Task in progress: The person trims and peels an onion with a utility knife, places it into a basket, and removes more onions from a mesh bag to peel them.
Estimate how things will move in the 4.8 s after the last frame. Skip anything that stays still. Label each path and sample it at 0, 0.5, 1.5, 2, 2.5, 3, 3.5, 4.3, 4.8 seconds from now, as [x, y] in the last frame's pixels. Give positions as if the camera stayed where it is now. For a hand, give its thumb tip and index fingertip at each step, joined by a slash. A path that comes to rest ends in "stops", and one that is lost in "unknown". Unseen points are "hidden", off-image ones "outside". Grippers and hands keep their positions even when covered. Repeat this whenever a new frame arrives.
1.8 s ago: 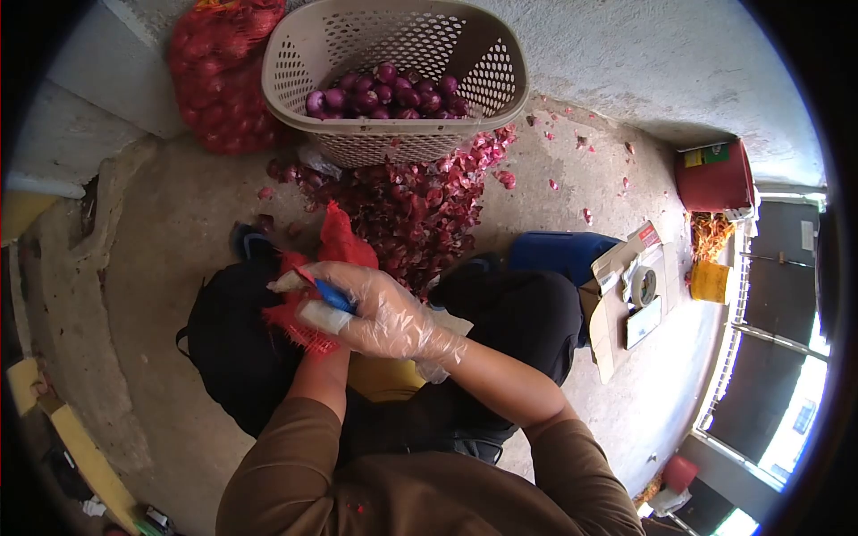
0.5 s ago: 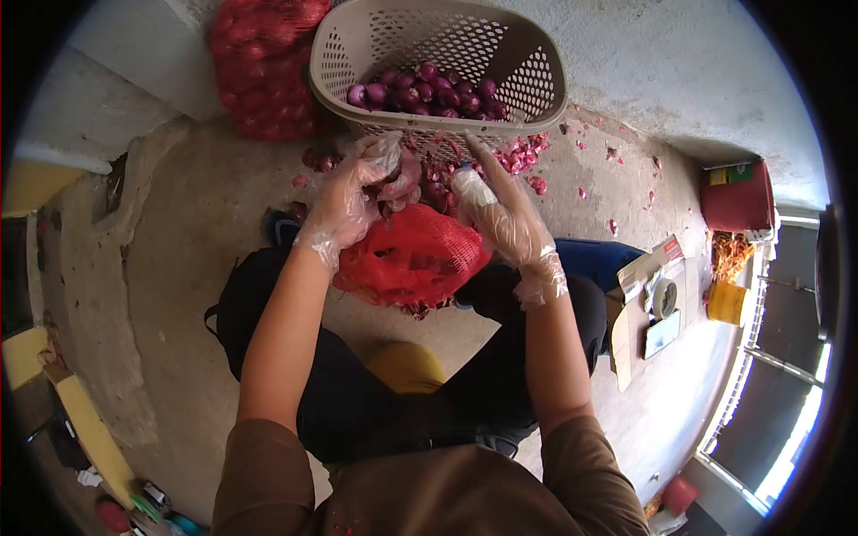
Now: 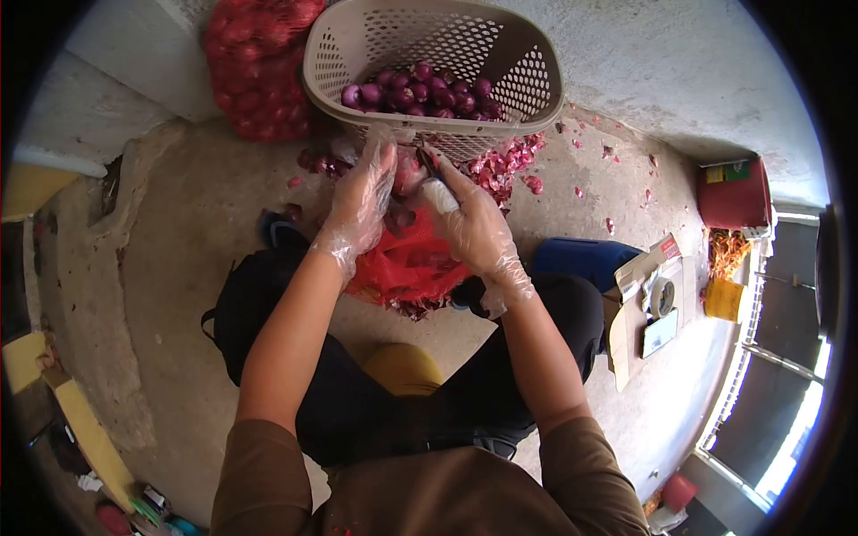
blue utility knife: [430, 165] [473, 174] [417, 178] [432, 162] [423, 184] [412, 184] [422, 178] [479, 144] [433, 179]
red onion: [405, 174] [404, 168] [396, 185] [406, 176] [401, 178] [391, 185] [394, 181] [400, 171] [394, 171]
left hand: [388, 150]/[408, 138] [382, 145]/[403, 131] [388, 159]/[407, 143] [392, 146]/[411, 134] [371, 159]/[390, 147] [371, 151]/[389, 143] [388, 143]/[408, 152] [382, 145]/[404, 137] [376, 144]/[399, 134]
right hand: [425, 190]/[442, 154] [457, 179]/[494, 141] [417, 196]/[412, 166] [427, 186]/[429, 164] [417, 203]/[413, 167] [410, 205]/[412, 166] [416, 200]/[423, 172] [469, 163]/[469, 142] [429, 193]/[441, 145]

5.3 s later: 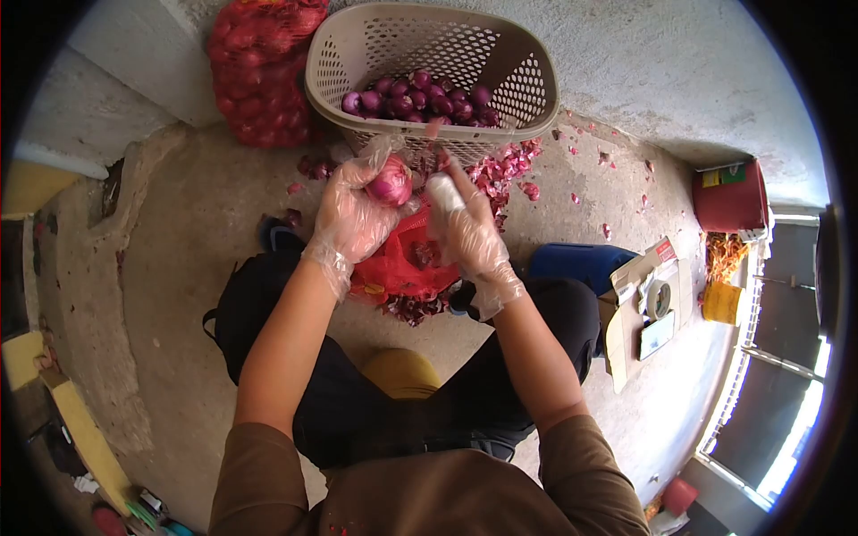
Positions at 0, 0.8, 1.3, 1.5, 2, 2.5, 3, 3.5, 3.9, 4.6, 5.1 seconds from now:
blue utility knife: [442, 169] [403, 200] [401, 202] [412, 188] [412, 199] [448, 184] [480, 172] [469, 185] [454, 198] [448, 205] [450, 204]
red onion: [389, 181] [379, 197] [376, 197] [389, 188] [388, 199] [390, 200] [402, 173] [381, 171] [386, 174] [404, 186] [405, 187]
left hand: [364, 164]/[390, 142] [367, 166]/[386, 148] [367, 156]/[395, 159] [371, 147]/[398, 147] [379, 157]/[410, 159] [379, 149]/[408, 155] [373, 146]/[403, 140] [359, 145]/[396, 137] [366, 144]/[402, 136] [399, 161]/[413, 140] [397, 163]/[411, 141]
right hand: [432, 186]/[438, 164] [398, 226]/[395, 195] [397, 221]/[401, 179] [405, 213]/[406, 182] [410, 220]/[404, 176] [438, 199]/[430, 155] [465, 176]/[471, 138] [452, 187]/[492, 142] [441, 205]/[475, 153] [439, 216]/[466, 155] [443, 218]/[469, 158]

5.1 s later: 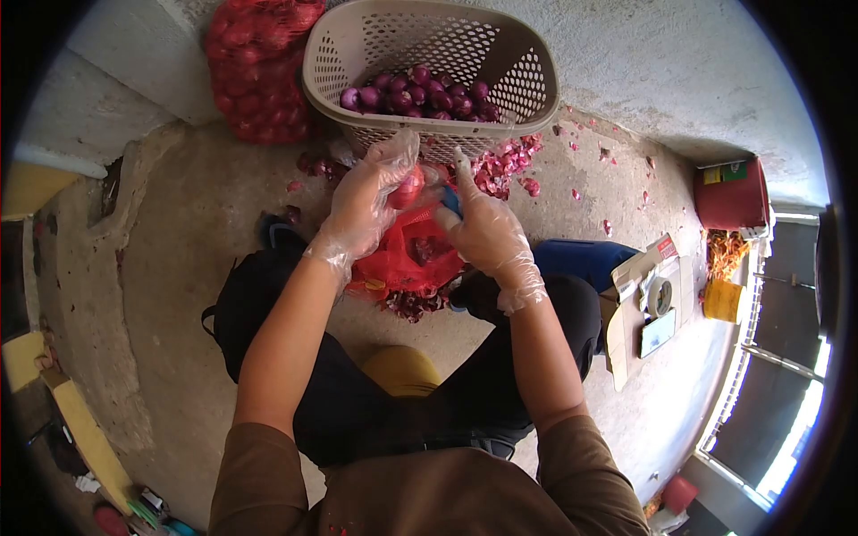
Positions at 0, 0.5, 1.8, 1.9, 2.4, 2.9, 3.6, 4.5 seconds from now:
blue utility knife: [449, 200] [434, 196] [427, 208] [426, 207] [420, 203] [428, 206] [416, 201] [448, 167]
red onion: [404, 184] [383, 169] [383, 184] [383, 184] [382, 186] [384, 184] [384, 191] [396, 175]
left hand: [395, 159]/[409, 137] [357, 132]/[393, 123] [366, 129]/[396, 121] [363, 128]/[396, 123] [367, 131]/[401, 130] [364, 135]/[398, 135] [375, 141]/[407, 145] [372, 148]/[396, 143]
right hand: [442, 214]/[468, 154] [423, 213]/[434, 137] [420, 227]/[413, 157] [418, 231]/[410, 161] [418, 227]/[407, 169] [420, 225]/[413, 157] [419, 218]/[406, 163] [446, 184]/[442, 141]

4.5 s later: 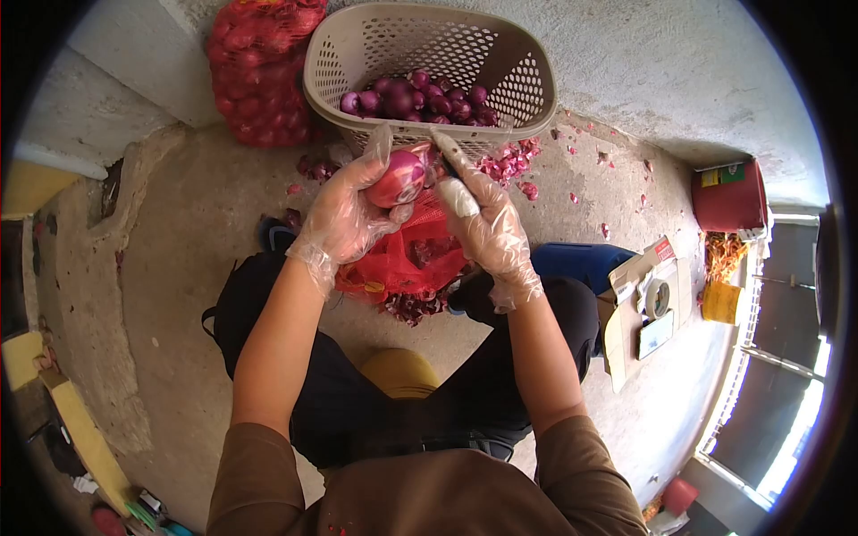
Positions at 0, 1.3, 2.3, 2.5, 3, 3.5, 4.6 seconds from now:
blue utility knife: [446, 170] [451, 191] [438, 198] [438, 195] [457, 190] [444, 191] [437, 195]
left hand: [372, 151]/[396, 147] [396, 192]/[397, 128] [409, 210]/[401, 142] [404, 207]/[400, 140] [363, 163]/[389, 122] [366, 155]/[417, 157] [362, 142]/[411, 140]
right hand: [444, 187]/[441, 145] [438, 210]/[453, 128] [433, 218]/[422, 158] [435, 217]/[424, 158] [446, 210]/[443, 152] [429, 211]/[441, 138] [425, 216]/[429, 144]

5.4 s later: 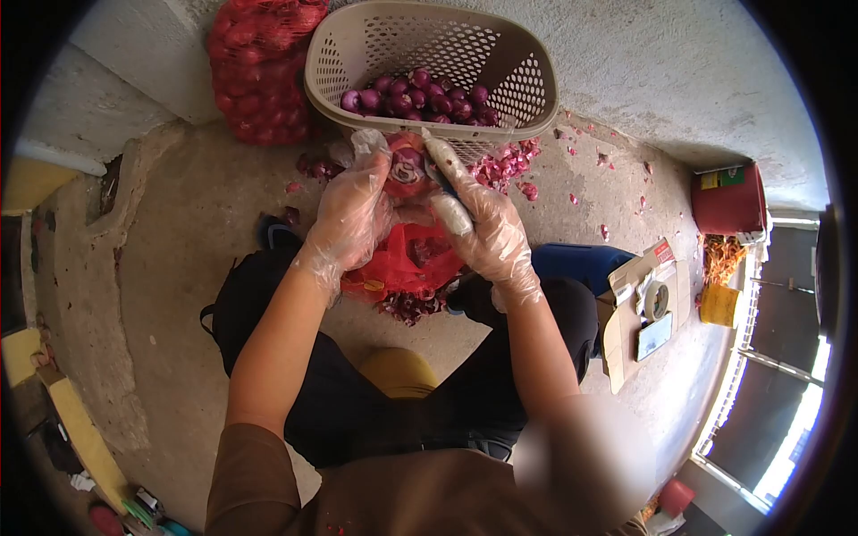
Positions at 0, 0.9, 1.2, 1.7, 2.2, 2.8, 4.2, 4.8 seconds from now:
blue utility knife: [441, 181] [459, 187] [448, 186] [470, 164] [451, 188] [460, 166] [445, 172] [471, 157]
left hand: [374, 147]/[415, 141] [364, 150]/[396, 144] [390, 169]/[412, 148] [407, 195]/[403, 132] [428, 205]/[409, 134] [407, 185]/[410, 140] [401, 176]/[405, 132] [369, 153]/[401, 128]
right hand: [435, 202]/[436, 136] [449, 204]/[460, 133] [441, 207]/[433, 166] [461, 177]/[458, 139] [444, 202]/[452, 145] [457, 184]/[448, 167] [437, 190]/[440, 219] [459, 178]/[466, 132]

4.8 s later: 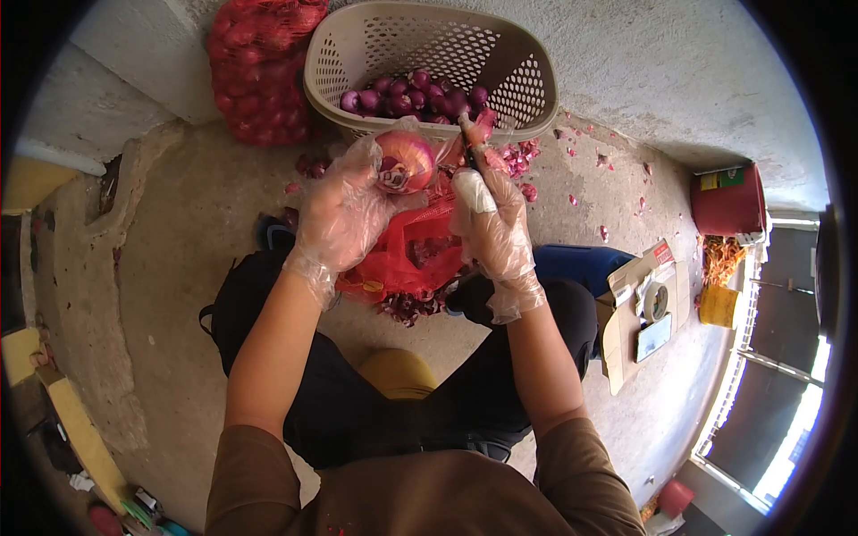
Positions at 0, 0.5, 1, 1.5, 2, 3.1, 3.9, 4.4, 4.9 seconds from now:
blue utility knife: [471, 158] [478, 158] [443, 194] [442, 189] [442, 196] [464, 172] [475, 183] [459, 190] [435, 197]
red onion: [404, 161] [382, 170] [396, 166] [399, 169] [398, 170] [370, 150] [354, 143] [350, 141] [384, 156]
left hand: [368, 154]/[400, 128] [342, 161]/[392, 129] [393, 179]/[393, 123] [397, 184]/[403, 133] [395, 182]/[403, 131] [340, 137]/[373, 124] [321, 124]/[352, 122] [318, 127]/[356, 120] [364, 138]/[383, 122]
right hand: [458, 179]/[465, 133] [461, 182]/[471, 134] [433, 219]/[441, 165] [433, 216]/[432, 211] [430, 218]/[433, 200] [456, 195]/[451, 154] [470, 205]/[458, 157] [448, 202]/[465, 173] [425, 218]/[438, 141]

